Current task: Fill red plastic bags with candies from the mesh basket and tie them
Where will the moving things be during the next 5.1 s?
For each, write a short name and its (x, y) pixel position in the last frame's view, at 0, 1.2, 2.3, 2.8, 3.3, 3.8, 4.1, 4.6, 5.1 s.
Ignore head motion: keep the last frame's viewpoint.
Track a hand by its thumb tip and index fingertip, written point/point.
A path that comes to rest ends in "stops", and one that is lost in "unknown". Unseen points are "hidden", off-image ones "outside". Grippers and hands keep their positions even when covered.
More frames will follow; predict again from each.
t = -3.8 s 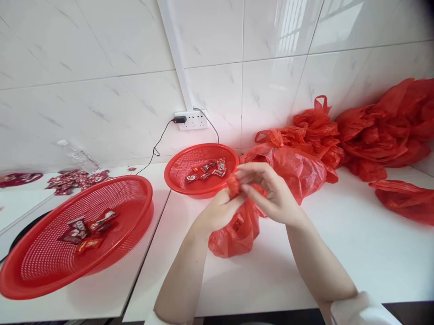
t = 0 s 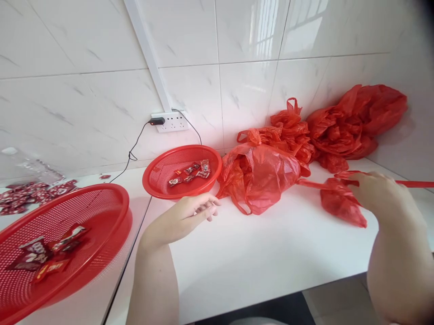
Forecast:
red plastic bag: hidden (243, 185) (202, 210) (215, 220) (216, 230) stops
red mesh basket: (182, 172) (182, 172) (182, 172) (182, 172) (182, 172) (182, 172) (184, 173) (184, 163) (198, 157)
brown candy packet: hidden hidden hidden hidden hidden hidden (203, 171) (209, 169) (214, 173)
left hand: (216, 208)/(220, 209) (222, 197)/(224, 177) (163, 191)/(160, 189) unknown

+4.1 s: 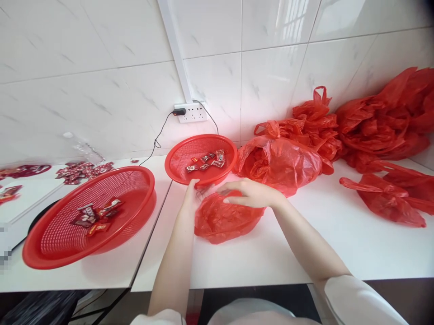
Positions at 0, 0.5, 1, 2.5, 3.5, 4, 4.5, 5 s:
red mesh basket: (201, 160) (202, 151) (217, 145) (210, 145) (212, 143) (213, 142) (198, 138) (223, 137)
brown candy packet: (220, 157) (225, 156) (230, 160) (227, 164) (225, 177) (224, 183) (233, 218) (233, 218)
left hand: (201, 180)/(204, 179) (206, 190)/(209, 188) (213, 193)/(215, 188) (209, 192)/(212, 188) unknown
right hand: (227, 201)/(216, 194) (244, 179)/(237, 176) (224, 191)/(222, 179) (228, 183)/(220, 185) (226, 191)/(226, 192) (220, 190)/(219, 180) (222, 182)/(219, 181) (216, 192)/(211, 178)

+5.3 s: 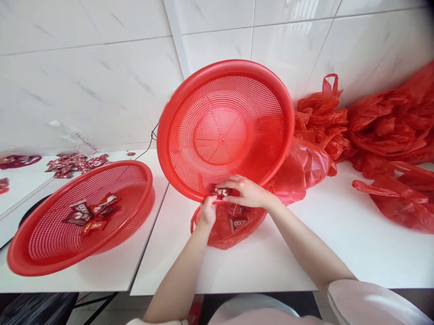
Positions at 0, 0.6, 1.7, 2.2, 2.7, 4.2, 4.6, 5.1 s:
red plastic bag: (231, 226) (231, 226) (231, 226) (231, 226) (231, 226) (249, 218) stops
red mesh basket: (224, 133) (195, 131) (185, 126) (52, 265) (70, 244) (74, 224) stops
red mesh basket: (83, 218) (83, 218) (144, 188) hidden hidden (195, 156) stops
dark red and white wrapped candy: (221, 191) (224, 207) (224, 207) (224, 207) (224, 207) hidden hidden hidden
left hand: (214, 194)/(214, 190) (203, 189)/(204, 184) (198, 181)/(199, 176) unknown
right hand: (224, 200)/(215, 189) (232, 181)/(237, 189) (265, 156)/(254, 159) (173, 214)/(170, 223) (131, 218)/(131, 226) (283, 151)/(276, 147) (270, 154)/(268, 144) (296, 150)/(286, 157)

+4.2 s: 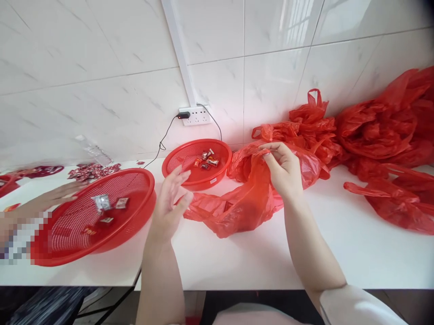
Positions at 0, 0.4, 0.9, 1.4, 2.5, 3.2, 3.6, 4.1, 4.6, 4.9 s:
red plastic bag: (237, 209) (235, 207) (233, 203) (232, 200) (225, 196) (226, 195) (231, 192) (237, 207) (248, 228) (333, 220)
left hand: (191, 195)/(181, 171) (208, 201)/(202, 187) (218, 161)/(223, 169) (236, 172)/(239, 172) (232, 174)/(237, 175) (223, 177)/(228, 175) (210, 178)/(220, 168) (207, 190)/(206, 194) (204, 186)/(201, 189) (200, 181)/(181, 190)
right hand: (265, 153)/(260, 151) (256, 157)/(256, 149) (273, 152)/(266, 158) (240, 173)/(230, 163) (249, 187)/(248, 186) (234, 170)/(232, 171) (272, 143)/(263, 152) (264, 159)/(265, 169) (262, 221)/(253, 226) (334, 200)/(326, 202)

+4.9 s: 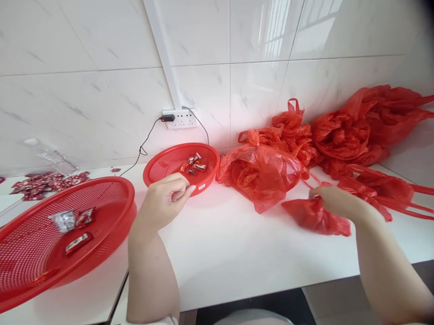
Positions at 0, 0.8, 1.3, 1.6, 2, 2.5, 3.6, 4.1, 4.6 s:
red plastic bag: (317, 218) (342, 197) stops
red plastic bag: hidden hidden hidden hidden hidden (246, 173) (207, 190) (204, 222) (206, 242)
left hand: (191, 189)/(170, 201) (258, 222)/(254, 207) (252, 228)/(254, 213) (267, 238)/(265, 203) (237, 190)/(234, 169) (232, 184)/(224, 169) (169, 194)/(166, 196) (186, 216)/(187, 219) (215, 251)/(229, 242)
right hand: (317, 199)/(311, 202) (239, 184)/(239, 221) (231, 219)/(243, 247) (250, 214)/(258, 226) (229, 181)/(233, 191) (245, 164)/(238, 170) (260, 187)/(248, 183) (211, 216)/(208, 223) (218, 229)/(209, 213)

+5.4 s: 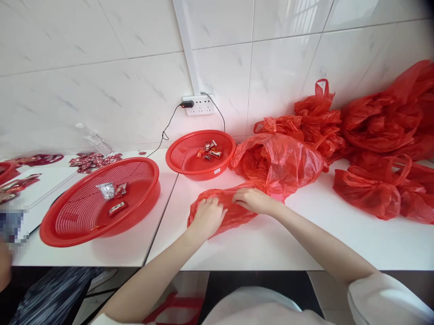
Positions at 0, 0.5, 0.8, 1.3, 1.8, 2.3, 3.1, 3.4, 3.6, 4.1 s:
red plastic bag: (229, 209) (227, 206) (225, 203) (229, 193) stops
red mesh basket: (201, 153) (201, 153) (201, 154) (194, 140) (206, 132) (212, 132) (208, 132) (208, 129) (213, 128) (216, 128)
small dark wrapped candy: hidden hidden hidden (204, 148) (220, 164) (227, 184) (227, 194) stops
left hand: (224, 210)/(221, 209) (225, 211)/(226, 192) (199, 169)/(208, 175) (200, 177)/(202, 175) (211, 179)/(211, 173) (212, 181)/(211, 175) (213, 181)/(215, 173) (212, 181)/(214, 174) (215, 182)/(216, 175) (215, 183)/(216, 176)
right hand: (238, 203)/(232, 205) (233, 208)/(226, 193) (229, 199)/(227, 197) (233, 164)/(229, 169) (226, 174)/(222, 161) (229, 178)/(224, 178) (232, 177)/(221, 178) (237, 176)/(220, 174) (233, 172)/(221, 170) (227, 181)/(220, 180)

